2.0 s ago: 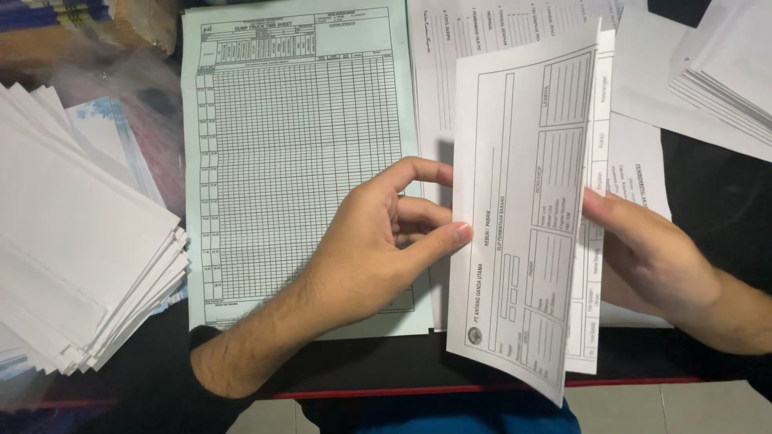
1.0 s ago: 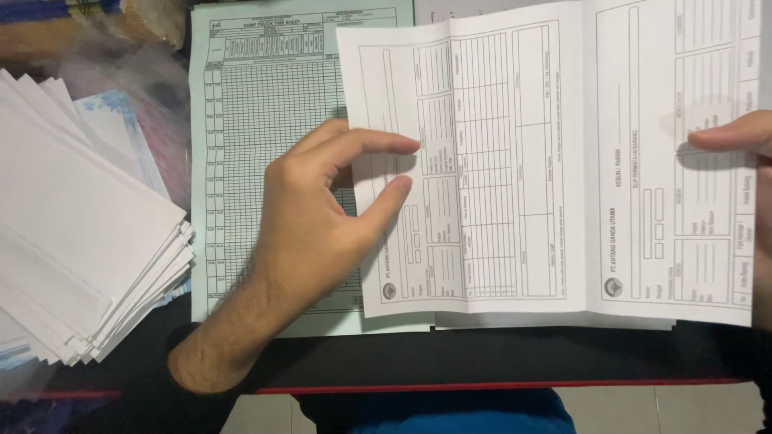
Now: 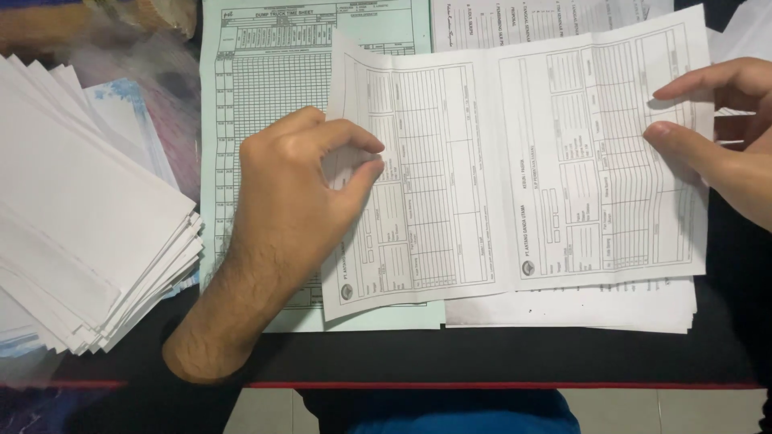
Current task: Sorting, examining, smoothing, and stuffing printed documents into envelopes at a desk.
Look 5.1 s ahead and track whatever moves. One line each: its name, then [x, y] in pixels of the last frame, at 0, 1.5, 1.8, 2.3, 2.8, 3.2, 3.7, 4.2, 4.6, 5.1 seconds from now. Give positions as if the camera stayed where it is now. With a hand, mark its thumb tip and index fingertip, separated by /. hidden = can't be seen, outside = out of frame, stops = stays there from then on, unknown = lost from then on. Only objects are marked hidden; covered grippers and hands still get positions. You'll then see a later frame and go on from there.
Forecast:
white printed form with two slips: [507, 169] [549, 194] [565, 195] stops
left hand: [379, 163]/[375, 151] [480, 262]/[466, 197] [488, 279]/[473, 175] [468, 221]/[467, 139] [476, 219]/[469, 137] [482, 234]/[474, 125] [519, 279]/[532, 172] [509, 287]/[467, 206] [497, 286]/[496, 157] [501, 310]/[499, 161]
right hand: [651, 129]/[666, 95] [617, 211]/[574, 170] [523, 265]/[483, 219] [504, 295]/[485, 255] [507, 341]/[483, 306] [530, 372]/[514, 353] [565, 310]/[536, 222] [569, 310]/[537, 251] [564, 288]/[532, 225] [571, 312]/[540, 124]

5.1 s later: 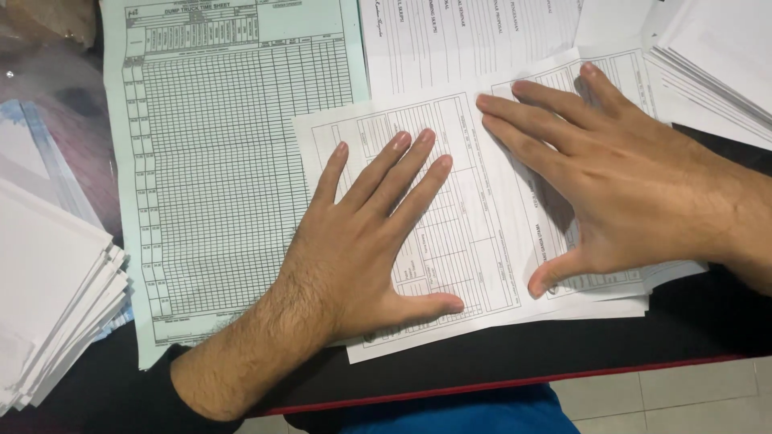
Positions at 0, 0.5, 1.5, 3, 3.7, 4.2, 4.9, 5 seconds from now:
white printed form with two slips: [504, 205] [507, 202] [424, 229] [419, 239] stops
left hand: [465, 311]/[446, 158] [468, 311]/[449, 156] [451, 292]/[441, 165] [456, 324]/[447, 166] [456, 324]/[440, 159] [460, 340]/[431, 156] [379, 377]/[376, 178] [370, 383]/[372, 178]
right hand: [536, 304]/[485, 115] [554, 323]/[473, 116] [505, 278]/[453, 163] [510, 234]/[483, 187] [532, 277]/[493, 139] [546, 359]/[454, 153] [556, 349]/[443, 156] [549, 350]/[436, 163]

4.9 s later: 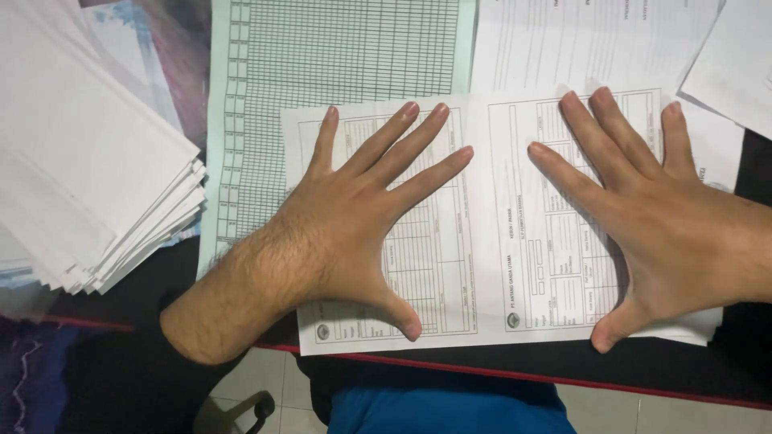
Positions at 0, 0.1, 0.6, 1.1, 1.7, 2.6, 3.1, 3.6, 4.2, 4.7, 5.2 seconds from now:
white printed form with two slips: [489, 223] [489, 223] [489, 223] [489, 223] [489, 223] [489, 223] [473, 230] [570, 187] [615, 153] [697, 174] [706, 130]
white envelope: [733, 78] [733, 78] [733, 78] [733, 78] [733, 78] [733, 78] [733, 78] [733, 78] [733, 78] outside outside
left hand: [417, 350]/[467, 150] [406, 353]/[463, 149] [448, 296]/[458, 144] [432, 194]/[441, 86] [436, 200]/[401, 6] [441, 196]/[407, 10] [442, 170]/[428, 7] outside/[680, 256] [558, 301]/[612, 289] [606, 344]/[649, 336] [602, 295]/[668, 282]
right hand: [595, 364]/[536, 142] [589, 363]/[527, 148] [547, 250]/[519, 159] [534, 182]/[531, 107] [526, 184]/[522, 53] [553, 162]/[556, 75] [618, 172]/[626, 156] [705, 198]/[711, 197] outside outside outside

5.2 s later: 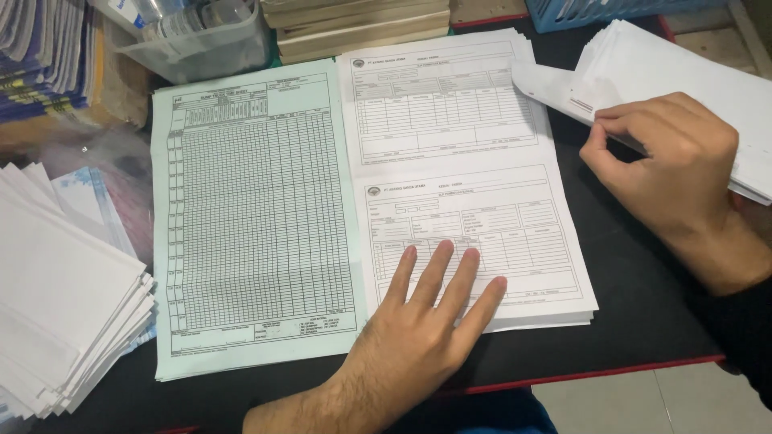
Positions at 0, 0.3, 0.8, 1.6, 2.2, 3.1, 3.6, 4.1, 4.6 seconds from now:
white printed form with two slips: [458, 175] [460, 174] [405, 96] stops
white envelope: [564, 96] [559, 100] [553, 89] [425, 188] [445, 231] [445, 223] [448, 224] [444, 213] [463, 220]
pale green time sheet: hidden hidden hidden hidden hidden hidden hidden [411, 154] [413, 241]
left hand: [465, 305]/[501, 282] [492, 351]/[494, 284] [496, 354]/[483, 282] [363, 211]/[364, 183] [393, 234]/[361, 185] [380, 226]/[353, 183] [356, 227]/[366, 220] [393, 244]/[385, 244] [378, 234]/[376, 244]
right hand: [603, 117]/[603, 126] [587, 123]/[591, 132] [582, 109]/[579, 116] [395, 301]/[391, 279] [461, 189]/[444, 174] [463, 214]/[443, 187] [474, 196]/[454, 148] [461, 211]/[458, 140] [481, 208]/[454, 143]

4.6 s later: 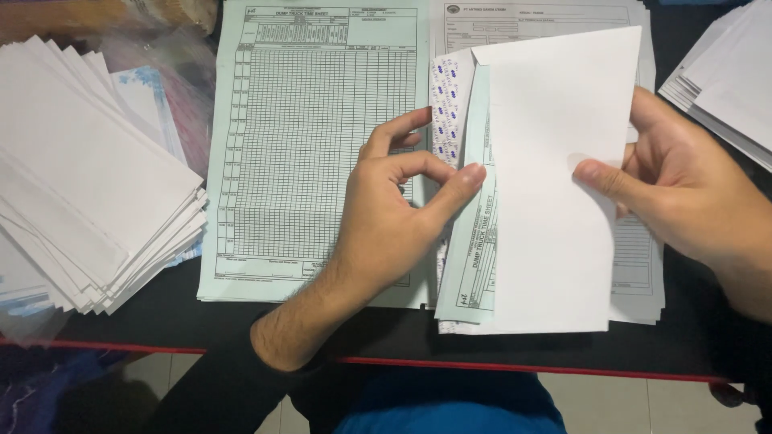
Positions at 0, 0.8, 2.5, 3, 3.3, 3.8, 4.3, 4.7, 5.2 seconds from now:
white envelope: [549, 187] [581, 173] [78, 165] [84, 160] [99, 170] stops
pale green time sheet: [473, 205] [476, 231] [487, 205] [487, 205] [487, 205] [487, 205] [487, 205] [487, 202] [520, 195]
left hand: [477, 177]/[463, 191] [499, 203]/[485, 171] [64, 214]/outside [106, 220]/[71, 204] [119, 200]/[82, 195] [469, 202]/[407, 213] [480, 215]/[437, 183] [488, 212]/[457, 172] [491, 186]/[465, 137]
right hand: [586, 172]/[565, 97] [618, 135]/[596, 87] unknown

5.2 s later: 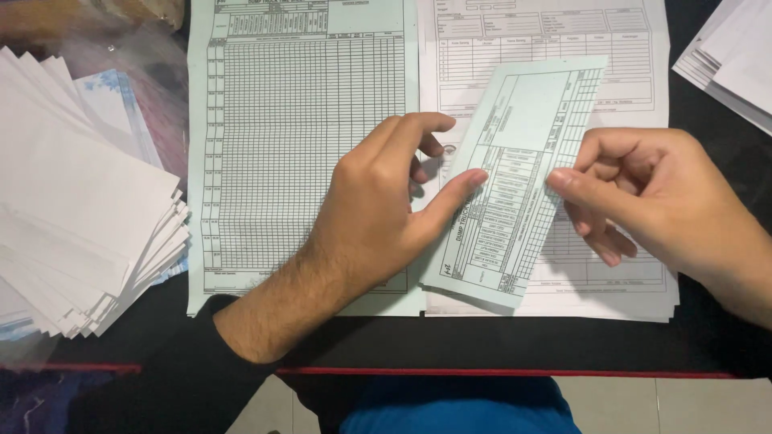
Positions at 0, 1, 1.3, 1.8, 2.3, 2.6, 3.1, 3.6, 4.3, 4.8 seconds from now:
pale green time sheet: [516, 187] [557, 195] [553, 184] [670, 116] [600, 153] [573, 165] [552, 165] [538, 119] [532, 114] [504, 103]
left hand: [482, 183]/[452, 130] [507, 224]/[489, 151] [498, 202]/[482, 153] [493, 231]/[480, 154] [534, 236]/[509, 186] [508, 210]/[490, 178] [496, 193]/[472, 189] [409, 138]/[390, 129] [369, 133]/[390, 127] [335, 126]/[318, 116]
right hand: [547, 182]/[568, 213] [574, 198]/[508, 173] [601, 177]/[536, 147] [749, 72]/[640, 24] [640, 132]/[552, 111] [625, 149]/[551, 98] [610, 145]/[535, 137] [652, 118]/[626, 113] outside [653, 108]/[677, 47]

